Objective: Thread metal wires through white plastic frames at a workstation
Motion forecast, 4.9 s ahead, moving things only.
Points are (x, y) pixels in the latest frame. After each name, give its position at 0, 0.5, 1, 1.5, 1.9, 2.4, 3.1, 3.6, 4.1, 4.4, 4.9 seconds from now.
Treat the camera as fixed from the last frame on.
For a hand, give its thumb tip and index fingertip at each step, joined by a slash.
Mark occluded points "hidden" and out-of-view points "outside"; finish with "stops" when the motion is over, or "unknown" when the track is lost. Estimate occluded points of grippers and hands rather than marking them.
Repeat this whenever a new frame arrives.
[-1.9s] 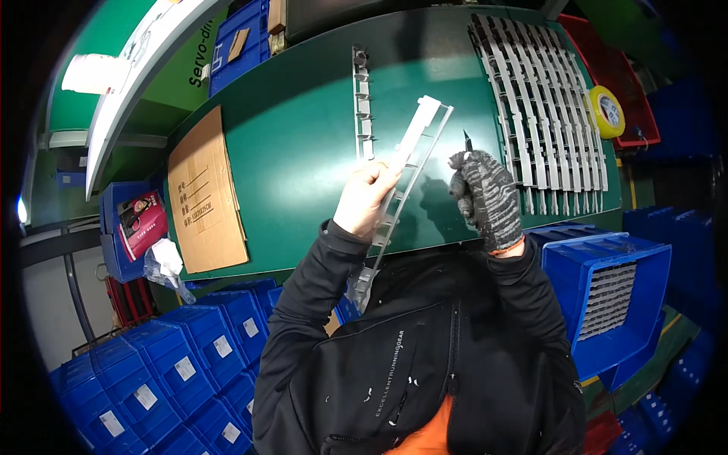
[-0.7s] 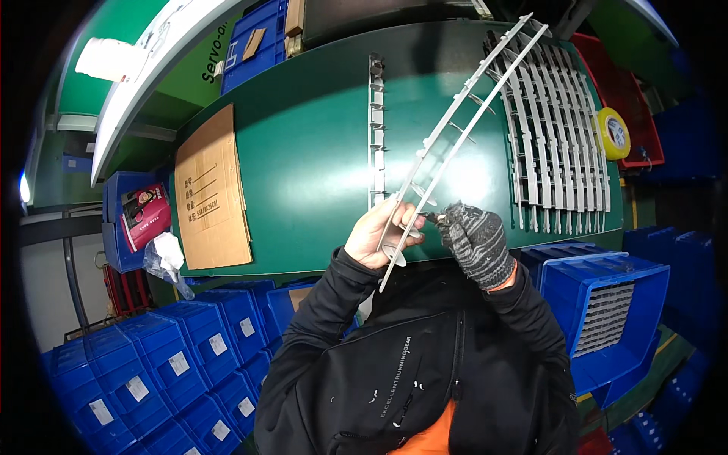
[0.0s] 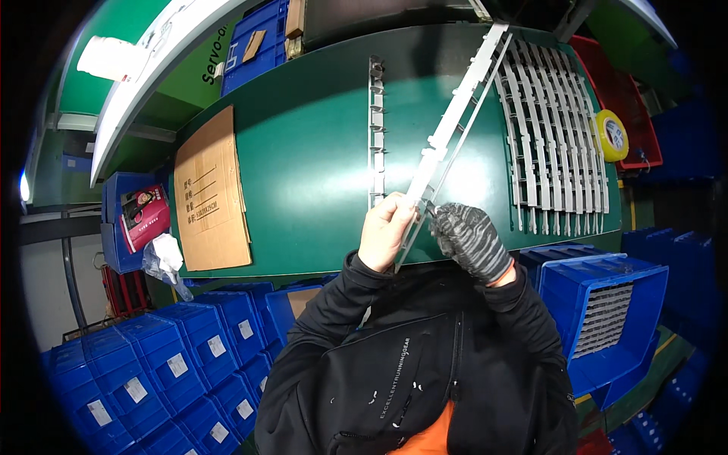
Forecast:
white plastic louver frame: (452, 134) (440, 151) (436, 156) (434, 171) (440, 173) (446, 152) (426, 138) (480, 121) (501, 117) (501, 122) (497, 127)
white plastic louver frame: (377, 148) (377, 148) (379, 154) (406, 172) (413, 174) (412, 159) (419, 140) (470, 120) (489, 117) (488, 121) (479, 129)
small trimming knife: (436, 212) (446, 188) (441, 199) (461, 187) (465, 194) (465, 180) (450, 198) (495, 184) (461, 231) (460, 234) (456, 234)
left hand: (412, 205)/(415, 216) (433, 234)/(427, 208) (374, 210)/(367, 196) (401, 211)/(402, 200) (406, 218)/(408, 206) (417, 209)/(414, 197) (431, 165)/(420, 151) (477, 138)/(459, 125) (508, 130)/(485, 116) (512, 140)/(483, 123) (480, 136)/(450, 115)
right hand: (444, 218)/(444, 215) (433, 199)/(450, 179) (433, 213)/(448, 198) (446, 202)/(442, 196) (450, 210)/(445, 203) (452, 203)/(461, 180) (443, 207)/(449, 185) (482, 198)/(503, 175) (462, 238)/(464, 229) (462, 242)/(465, 232) (454, 241)/(460, 236)

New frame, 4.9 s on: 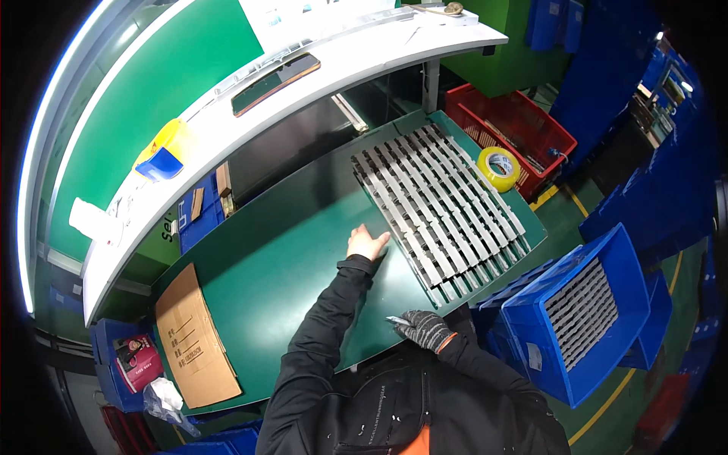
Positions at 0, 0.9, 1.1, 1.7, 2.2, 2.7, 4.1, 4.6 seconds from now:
small trimming knife: (398, 321) (393, 314) (392, 313) (398, 315) (403, 316) (420, 316) hidden hidden
left hand: (388, 235)/(361, 227) (346, 279)/(312, 244) (346, 277)/(313, 244) (346, 279)/(318, 243) (355, 277)/(330, 244) (317, 225)/(304, 212) (336, 134)/(335, 129) (315, 226)/(313, 224)
right hand: (398, 327)/(404, 321) (391, 321)/(397, 316) (390, 319)/(396, 314) (395, 320)/(402, 317) (400, 322)/(407, 318) (419, 316)/(421, 322) unknown

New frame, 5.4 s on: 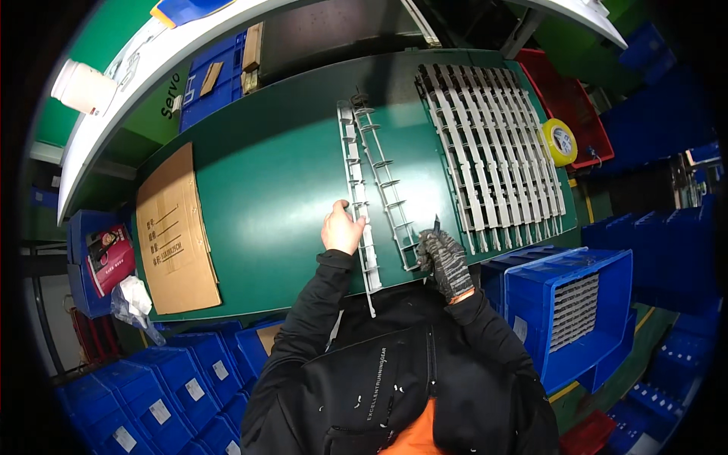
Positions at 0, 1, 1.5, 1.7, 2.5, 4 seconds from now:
white plastic louver frame: (356, 191) (408, 225) (399, 229) (407, 225) (373, 251) (390, 253)
small trimming knife: (437, 230) (461, 180) (451, 180) (462, 180) (420, 216) (431, 219)
left hand: (363, 220)/(346, 206) (392, 443)/(437, 445) (442, 452)/outside (431, 435)/(449, 438) (372, 257)/(382, 240) (384, 257)/(402, 251)
right hand: (430, 237)/(422, 239) (434, 189)/(432, 197) (425, 195)/(421, 200) (434, 193)/(430, 198) (431, 224)/(426, 218) (435, 215)/(417, 212)

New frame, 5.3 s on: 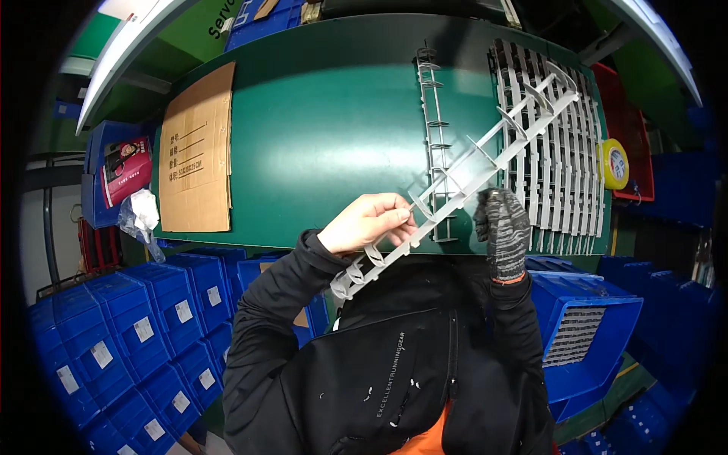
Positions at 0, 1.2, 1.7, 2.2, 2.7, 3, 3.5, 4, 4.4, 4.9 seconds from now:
white plastic louver frame: (457, 184) (480, 154) (450, 128) (437, 156) (414, 122) (388, 137) (380, 134) (378, 131) (393, 136) (397, 129)
white plastic louver frame: (436, 139) (436, 139) (436, 139) (436, 139) (436, 139) (436, 139) (436, 139) (436, 139) (439, 135) (328, 153)
small trimming knife: hidden (507, 165) (424, 196) (464, 171) (409, 144) (396, 199) (398, 189) (416, 171) (438, 175) (388, 222)
left hand: (404, 209)/(408, 221) (388, 203)/(397, 208) (396, 192)/(402, 201) (386, 193)/(391, 209) (380, 198)/(388, 182) (339, 175)/(369, 180) (338, 175)/(370, 179) (337, 167)/(369, 173) (376, 189)/(380, 179) (262, 84)/(281, 76)
right hand: (493, 195)/(481, 199) (504, 161)/(496, 152) (428, 205)/(430, 202) (456, 180)/(449, 185) (408, 148)/(403, 145) (402, 203)/(403, 199) (402, 193)/(404, 191) (416, 177)/(421, 176) (438, 183)/(449, 172) (400, 251)/(394, 230)

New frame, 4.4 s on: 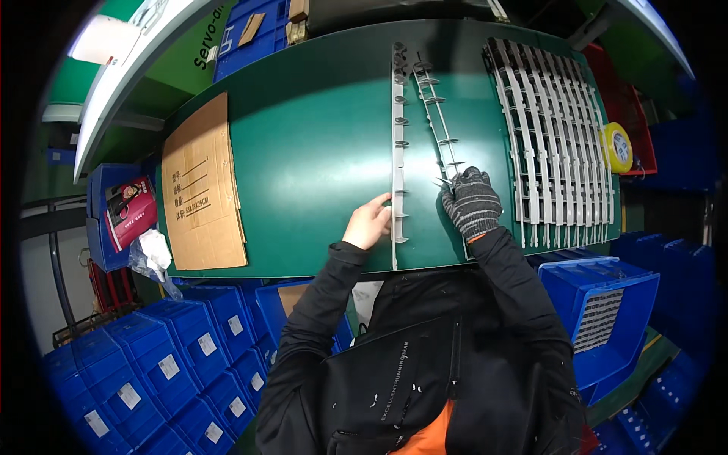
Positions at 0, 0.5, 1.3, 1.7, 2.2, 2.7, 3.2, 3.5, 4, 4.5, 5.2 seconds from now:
white plastic louver frame: (444, 146) (341, 187) (393, 267) (390, 272) (393, 275) (395, 275) (395, 274) (396, 276) (327, 248) (334, 221) (437, 234)
small trimming knife: (447, 185) (409, 246) (435, 225) (443, 224) (445, 231) (439, 229) (451, 224) (443, 232) (463, 225) (456, 237) (448, 230)
left hand: (388, 208)/(389, 197) (259, 122)/(277, 111) (420, 201)/(424, 205) (424, 207)/(429, 215) (425, 209)/(431, 220) (424, 210)/(429, 222) (420, 211)/(427, 218) (424, 217)/(425, 220) (293, 186)/(308, 191) (164, 281)/(184, 288) (412, 209)/(439, 215)
right hand: (449, 194)/(458, 181) (424, 272)/(416, 254) (439, 238)/(441, 230) (440, 242)/(444, 234) (435, 253)/(435, 239) (437, 246)/(440, 232) (446, 241)/(444, 242) (444, 237)/(442, 239) (457, 232)/(458, 235) (469, 179)/(452, 176) (500, 164)/(486, 165)

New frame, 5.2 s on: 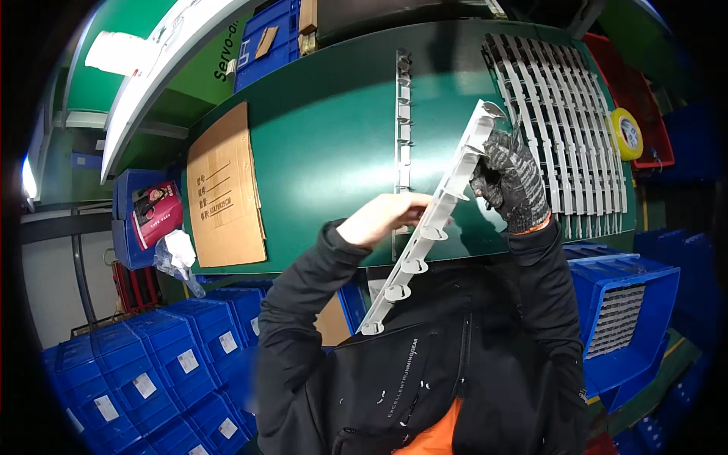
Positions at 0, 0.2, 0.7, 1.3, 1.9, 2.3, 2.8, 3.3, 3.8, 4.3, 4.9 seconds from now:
white plastic louver frame: (435, 218) (425, 217) (411, 210) (408, 212) (411, 201) (424, 200) (423, 205) (489, 168) (473, 134) (477, 132) (440, 149)
small trimming knife: (451, 218) (447, 215) (437, 207) (446, 201) (475, 187) (458, 179) (484, 170) (565, 132) (466, 183) (458, 195) (467, 173)
left hand: (410, 195)/(441, 204) (429, 180)/(458, 220) (412, 175)/(429, 181) (410, 179)/(425, 183) (411, 179)/(417, 200) (422, 191)/(416, 209) (422, 191)/(423, 206) (393, 224)/(400, 229) (409, 200)/(403, 226) (427, 195)/(430, 214) (435, 202)/(432, 200)
right hand: (490, 148)/(479, 151) (483, 151)/(474, 158) (445, 217)/(453, 214) (454, 215)/(459, 209) (479, 200)/(470, 200) (465, 189)/(464, 186) (485, 185)/(472, 194) (571, 130)/(559, 122) (472, 193)/(467, 187) (465, 204)/(466, 198) (458, 195)/(460, 182)

